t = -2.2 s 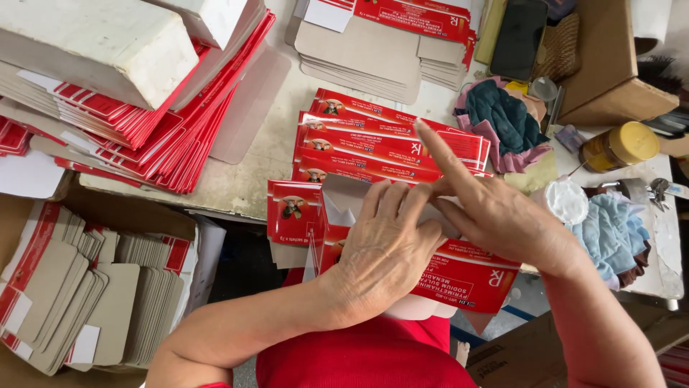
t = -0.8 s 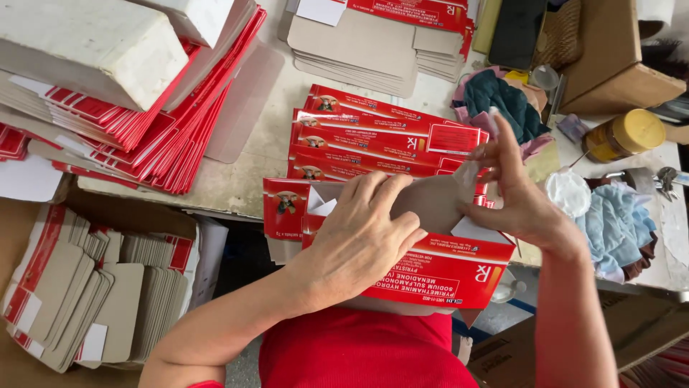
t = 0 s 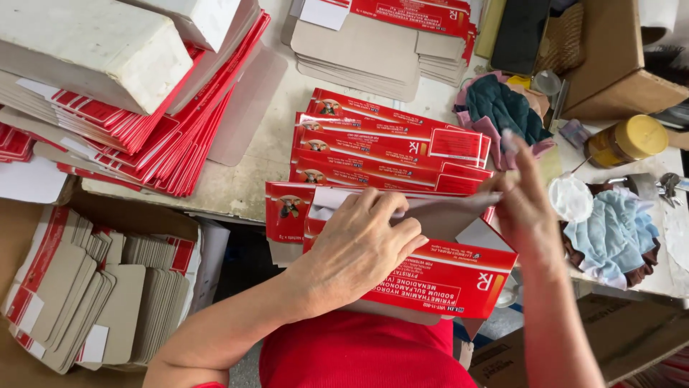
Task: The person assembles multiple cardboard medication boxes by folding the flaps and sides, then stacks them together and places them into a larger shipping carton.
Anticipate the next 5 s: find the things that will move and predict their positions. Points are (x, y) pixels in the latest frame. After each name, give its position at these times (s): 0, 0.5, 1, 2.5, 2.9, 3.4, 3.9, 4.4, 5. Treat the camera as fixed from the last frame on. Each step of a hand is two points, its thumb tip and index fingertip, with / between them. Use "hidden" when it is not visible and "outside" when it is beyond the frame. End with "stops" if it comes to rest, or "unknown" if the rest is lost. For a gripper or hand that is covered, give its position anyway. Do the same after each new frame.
red medication box: (415, 261) (408, 263) (382, 249) (382, 241) (382, 241) (382, 238) (386, 234) hidden hidden
bundle of folded red boxes: (388, 145) (388, 145) (388, 145) (388, 145) (388, 145) (387, 171) (386, 183) (383, 246) (399, 213)
left hand: (422, 247)/(406, 236) (414, 250)/(404, 235) (369, 206)/(361, 203) (366, 228)/(377, 176) (367, 227)/(379, 176) (368, 217)/(376, 167) (374, 221)/(380, 150) (367, 254)/(362, 167) (375, 220)/(369, 141)
right hand: (504, 181)/(511, 138) (491, 200)/(506, 153) (459, 179)/(468, 145) (448, 225)/(465, 182) (450, 218)/(460, 184) (418, 193)/(441, 151) (406, 125)/(436, 75) (418, 258)/(399, 155) (442, 226)/(457, 97)

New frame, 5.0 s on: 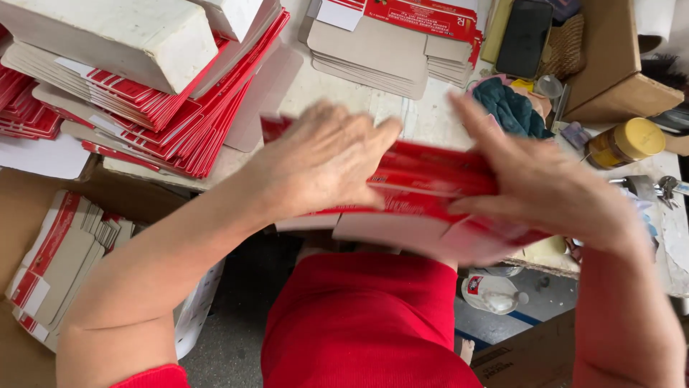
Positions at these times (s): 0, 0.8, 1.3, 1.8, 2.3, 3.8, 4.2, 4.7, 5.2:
bundle of folded red boxes: (407, 189) (415, 122) (419, 137) (390, 136) (385, 134) (384, 120) (396, 142) (397, 136) (385, 138)
left hand: (380, 207)/(377, 133) (383, 157)/(363, 105) (377, 175)/(362, 127) (325, 174)/(326, 83) (275, 219)/(290, 83) (313, 165)/(258, 67) (311, 152)/(286, 122) (318, 219)/(262, 136) (279, 230)/(274, 182)
right hand: (444, 215)/(461, 93) (403, 142)/(441, 41) (418, 155)/(447, 43) (456, 170)/(492, 45) (460, 164)/(504, 43) (465, 168)/(506, 47) (477, 169)/(515, 78) (471, 185)/(534, 72) (470, 185)/(546, 70)

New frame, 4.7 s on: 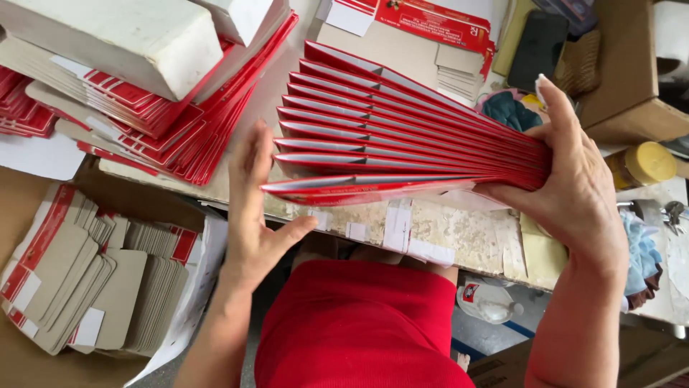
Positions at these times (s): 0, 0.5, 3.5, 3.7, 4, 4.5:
bundle of folded red boxes: (404, 140) (397, 142) (414, 144) (423, 129) (434, 143) (407, 150)
teal and pink cloth pad: (510, 111) (510, 111) (193, 88) (283, 76) (358, 93) (312, 120)
left hand: (320, 223)/(265, 136) (278, 234)/(276, 184) (162, 36)/(166, 33) (289, 20)/(296, 37) (354, 130)/(360, 120) (324, 163)/(319, 136)
right hand: (479, 192)/(550, 79) (477, 193)/(564, 77) (490, 194)/(605, 90) (502, 180)/(619, 102) (489, 197)/(609, 116) (481, 202)/(596, 116)

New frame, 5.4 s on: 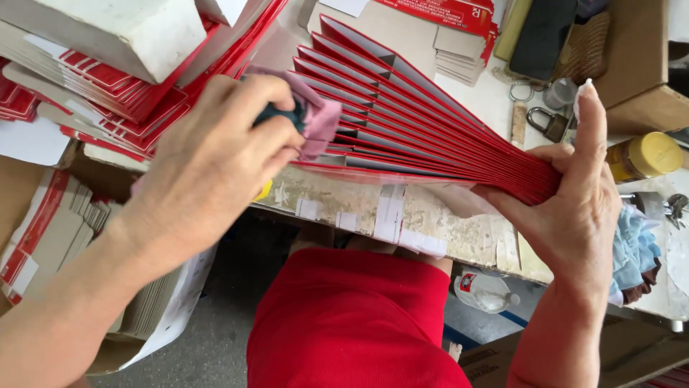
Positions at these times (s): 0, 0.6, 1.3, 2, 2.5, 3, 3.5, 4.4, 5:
bundle of folded red boxes: (409, 129) (408, 140) (398, 147) (615, 70) (335, 142) (292, 171) (299, 148) (308, 136) (312, 116)
teal and pink cloth pad: (280, 119) (322, 63) (309, 60) (489, 102) (489, 102) (489, 102) (489, 102) (489, 38) (333, 39)
left hand: (298, 156)/(282, 139) (344, 95)/(327, 87) (327, 78)/(321, 61) (405, 154)/(396, 148) (326, 174)/(339, 93) (306, 207)/(308, 138) (311, 183)/(301, 122) (322, 185)/(319, 88) (320, 159)/(312, 66)
right hand: (476, 190)/(596, 104) (477, 191)/(592, 105) (475, 194)/(582, 102) (659, 121)/outside (405, 177)/(497, 54) (400, 138)/(396, 104) (522, 100)/(547, 63) (516, 31)/outside (348, 49)/outside

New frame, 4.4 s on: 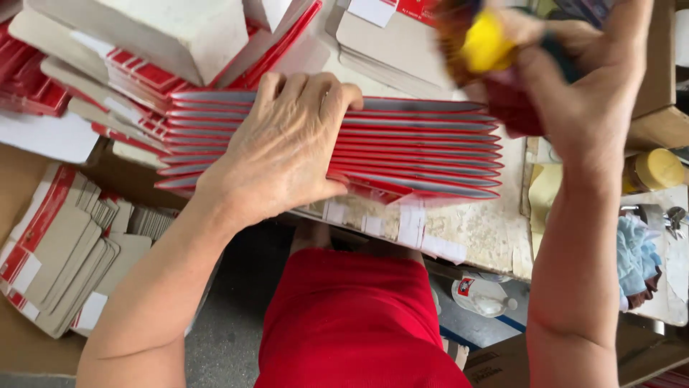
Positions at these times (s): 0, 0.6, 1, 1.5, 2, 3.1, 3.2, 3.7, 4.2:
bundle of folded red boxes: (334, 145) (338, 144) (342, 149) (346, 144) (361, 146) outside outside outside outside
teal and pink cloth pad: (511, 65) (364, 79) (372, 96) (405, 108) (481, 147) stops
smooth white block: (267, 11) (267, 11) (267, 11) (267, 11) (267, 11) outside outside outside outside
left hand: (342, 192)/(349, 102) (343, 168)/(341, 80) (340, 176)/(346, 70) (351, 156)/(352, 81) (353, 138)/(368, 94) outside outside outside outside
right hand: (533, 57)/outside (379, 67)/outside (384, 39)/outside (404, 68)/(391, 6) (399, 163)/(400, 35) (214, 5)/outside (213, 3)/outside (240, 24)/outside outside

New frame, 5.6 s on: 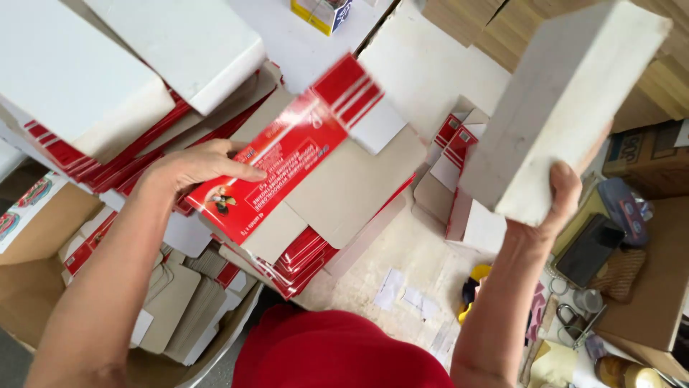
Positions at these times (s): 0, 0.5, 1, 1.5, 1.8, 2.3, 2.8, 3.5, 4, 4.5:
bundle of folded red boxes: (307, 167) (297, 162) (296, 159) (304, 150) (303, 142) (314, 110) stops
stained off-white block: (560, 108) (338, 85) (365, 93) stops
smooth white block: (477, 221) (477, 221) (492, 181) (445, 181) (270, 135) stops
left hand: (258, 176)/(257, 155) (268, 171)/(243, 125) (206, 157)/(210, 148) (209, 170)/(197, 149) (211, 166)/(176, 138) (266, 205)/(196, 173) outside/(571, 344) outside/(585, 371) (528, 387)/outside (513, 355)/(530, 333)
right hand: (559, 164)/(570, 129) (352, 155)/(372, 66) (460, 192)/(531, 159) (428, 225)/(533, 149) (254, 194)/(285, 100) (470, 275)/(489, 228) outside outside outside outside

